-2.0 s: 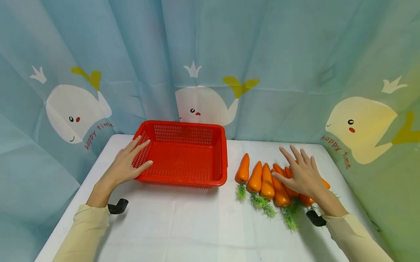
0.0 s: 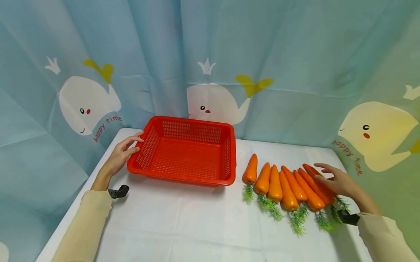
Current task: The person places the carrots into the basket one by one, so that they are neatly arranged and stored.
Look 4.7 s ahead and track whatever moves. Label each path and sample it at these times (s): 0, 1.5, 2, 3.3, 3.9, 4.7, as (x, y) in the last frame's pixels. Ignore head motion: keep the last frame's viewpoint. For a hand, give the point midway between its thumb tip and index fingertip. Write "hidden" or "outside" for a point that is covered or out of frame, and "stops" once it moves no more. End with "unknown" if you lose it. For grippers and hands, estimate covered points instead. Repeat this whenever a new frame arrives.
orange carrot with green leaves: (317, 177) (322, 177) (326, 168) (327, 152) (314, 147) (263, 134)
right hand: (322, 172) (323, 174) (328, 164) (331, 143) (319, 138) (270, 125)

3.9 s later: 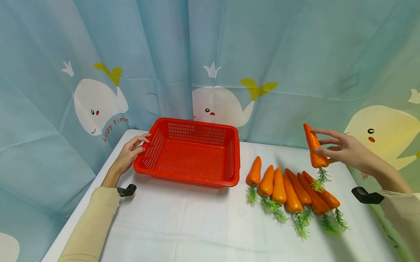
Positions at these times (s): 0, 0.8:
orange carrot with green leaves: (315, 147) (266, 134)
right hand: (323, 141) (274, 128)

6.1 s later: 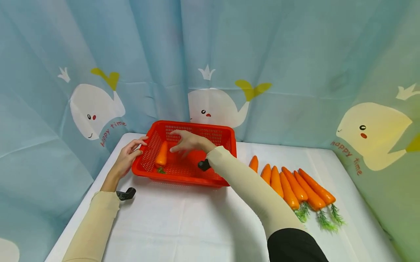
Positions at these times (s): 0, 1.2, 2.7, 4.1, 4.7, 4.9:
right hand: (178, 143) (229, 138) (318, 168) (319, 183) stops

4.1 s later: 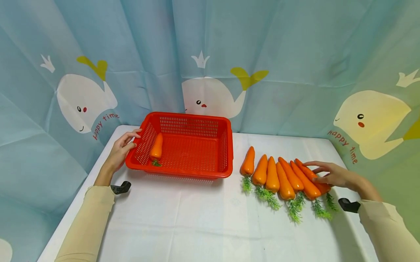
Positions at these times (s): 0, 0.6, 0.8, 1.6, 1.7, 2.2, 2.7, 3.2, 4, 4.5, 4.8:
orange carrot with green leaves: (313, 177) (313, 177) (314, 176) (319, 159) (320, 155) (323, 145) (319, 142) (301, 132) (249, 121) (220, 124) (204, 126)
right hand: (315, 173) (315, 174) (316, 173) (325, 154) (327, 151) (335, 141) (329, 138) (310, 127) (256, 116) (226, 120) (209, 123)

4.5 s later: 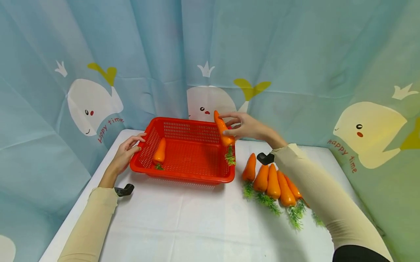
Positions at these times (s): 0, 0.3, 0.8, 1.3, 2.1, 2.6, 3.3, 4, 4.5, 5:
orange carrot with green leaves: (224, 130) (209, 132) (188, 139) (180, 148) (171, 153) (170, 154) (173, 152) stops
right hand: (229, 125) (213, 128) (193, 137) (184, 143) (175, 149) (175, 149) (178, 148) (193, 143) (217, 143) (248, 147)

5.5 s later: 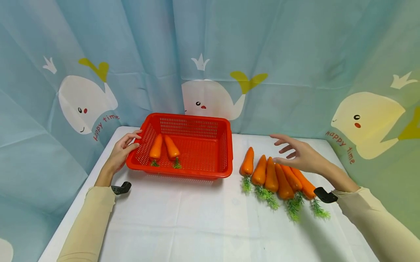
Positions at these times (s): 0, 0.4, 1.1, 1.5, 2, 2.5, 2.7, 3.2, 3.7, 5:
orange carrot with green leaves: (304, 182) (304, 182) (304, 182) (306, 179) (305, 179) (304, 179) (304, 179) (307, 178) (318, 165) (320, 151)
right hand: (280, 149) (297, 158) (309, 174) (308, 178) (308, 178) (308, 178) (307, 178) (309, 174) (321, 158) (327, 144)

